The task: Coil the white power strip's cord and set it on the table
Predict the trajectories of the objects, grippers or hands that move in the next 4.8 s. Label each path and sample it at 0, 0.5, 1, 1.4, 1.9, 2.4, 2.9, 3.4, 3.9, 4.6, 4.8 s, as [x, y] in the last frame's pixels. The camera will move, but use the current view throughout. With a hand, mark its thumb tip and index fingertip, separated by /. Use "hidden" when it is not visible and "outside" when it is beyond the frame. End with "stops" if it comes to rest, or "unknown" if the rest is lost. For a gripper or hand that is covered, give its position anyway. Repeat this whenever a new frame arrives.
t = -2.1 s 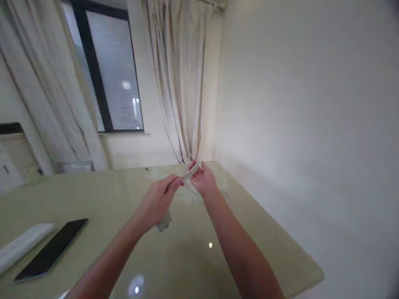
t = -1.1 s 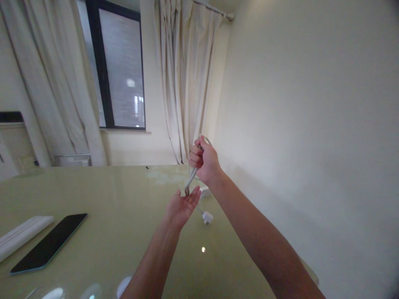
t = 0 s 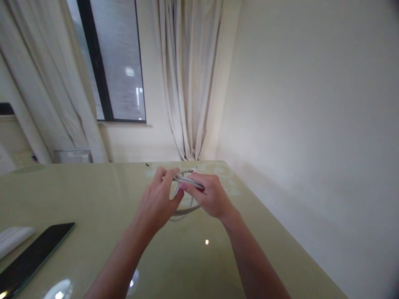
white power strip with cord: [185, 191] [184, 199] [183, 192] [182, 202] [185, 212] [176, 192] [178, 193] [193, 182] [192, 184] [185, 183] [186, 185]
left hand: [180, 187]/[179, 171] [176, 179]/[175, 171] [164, 170]/[160, 166] [173, 174]/[174, 170] [183, 182]/[181, 186] [166, 170]/[165, 168] [176, 175]/[176, 183] [185, 191]/[169, 166] [192, 192]/[190, 181] [170, 189]/[182, 187] [171, 188]/[180, 190]
right hand: [180, 186]/[188, 194] [185, 182]/[184, 186] [197, 171]/[193, 174] [183, 179]/[181, 181] [194, 177]/[197, 177] [186, 180]/[182, 168] [176, 185]/[181, 169] [204, 172]/[201, 179] [207, 163]/[201, 169] [201, 179]/[203, 189] [200, 176]/[202, 180]

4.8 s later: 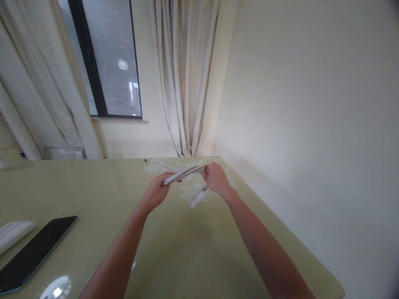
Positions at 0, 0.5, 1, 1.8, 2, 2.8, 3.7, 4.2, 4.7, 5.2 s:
white power strip with cord: [187, 177] [199, 175] [199, 194] [189, 193] [175, 198] [142, 194] [140, 195] [140, 195] [140, 195] [150, 200]
left hand: [172, 181]/[180, 183] [187, 211]/[187, 205] [194, 172]/[199, 168] [162, 195]/[165, 187] [149, 197]/[150, 191] [117, 200]/[112, 190] [191, 217]/[197, 222] [192, 214]/[193, 216] unknown
right hand: [200, 170]/[201, 174] [207, 159]/[202, 158] [194, 163]/[195, 166] [197, 172]/[200, 175] [172, 181]/[179, 181] [165, 196]/[164, 191] [174, 240]/[166, 235] [173, 236]/[163, 228] [179, 216]/[178, 199] [176, 201]/[174, 187]

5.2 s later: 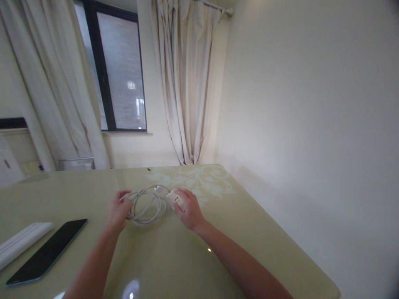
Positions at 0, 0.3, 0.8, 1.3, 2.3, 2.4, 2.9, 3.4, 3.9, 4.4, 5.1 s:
white power strip with cord: [152, 203] [162, 201] [183, 190] [181, 190] [176, 190] [175, 191] [172, 194] [182, 191] [173, 192] [182, 187] [180, 211]
left hand: [132, 201]/[130, 192] [150, 192]/[147, 182] [171, 177]/[172, 173] [170, 173]/[171, 170] [157, 167]/[160, 166] [161, 169]/[163, 166] [185, 184]/[192, 181] [168, 170]/[164, 169] [153, 167]/[151, 175] [155, 165]/[162, 171] unknown
right hand: [175, 204]/[173, 192] [174, 188]/[167, 173] [182, 170]/[185, 169] [180, 176]/[180, 175] [176, 176]/[175, 166] [176, 175]/[174, 169] [169, 176]/[166, 174] [176, 164]/[175, 159] [187, 195]/[188, 174] [228, 175]/[214, 176] [186, 197]/[180, 207]

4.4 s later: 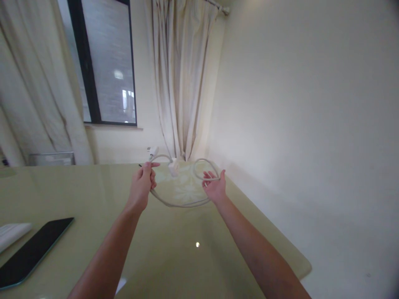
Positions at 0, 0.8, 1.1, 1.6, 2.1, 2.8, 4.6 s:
white power strip with cord: [180, 183] [182, 205] [179, 205] [181, 207] [184, 190] [199, 163] [211, 191]
right hand: [222, 171]/[209, 172] [187, 191]/[179, 201] [184, 187]/[177, 185] [182, 173]/[182, 175] [193, 145]/[193, 148] [236, 143]/[239, 146] [219, 181]/[221, 180]

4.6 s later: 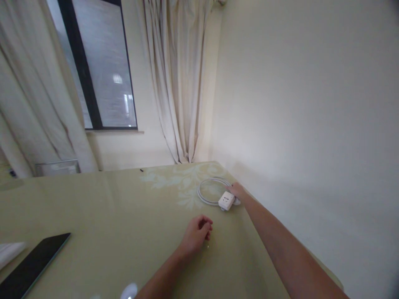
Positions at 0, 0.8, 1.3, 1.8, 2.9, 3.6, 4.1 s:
white power strip with cord: [217, 194] [219, 194] [219, 194] [219, 194] hidden [185, 191] [190, 191]
right hand: [225, 183]/[227, 182] [163, 240]/[160, 229] [166, 242]/[165, 227] [175, 220]/[175, 207] unknown

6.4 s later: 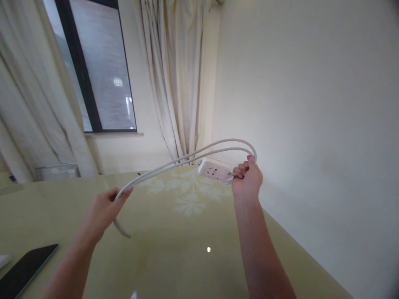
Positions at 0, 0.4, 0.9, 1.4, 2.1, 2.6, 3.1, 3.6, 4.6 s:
white power strip with cord: [191, 164] [187, 170] [187, 167] [177, 180] [169, 192] [157, 199] [171, 214] [167, 216] [155, 227]
left hand: [137, 189]/[126, 199] [153, 184]/[151, 197] [161, 187]/[163, 193] [149, 181]/[151, 182] [156, 182]/[161, 179] [157, 179]/[158, 180] unknown
right hand: [249, 151]/[248, 158] [236, 151]/[238, 163] [227, 152]/[228, 167] [216, 154]/[208, 166] [182, 169]/[176, 180] [180, 169]/[175, 179] [254, 152]/[250, 149] [182, 176]/[172, 175] [142, 217]/[153, 209]

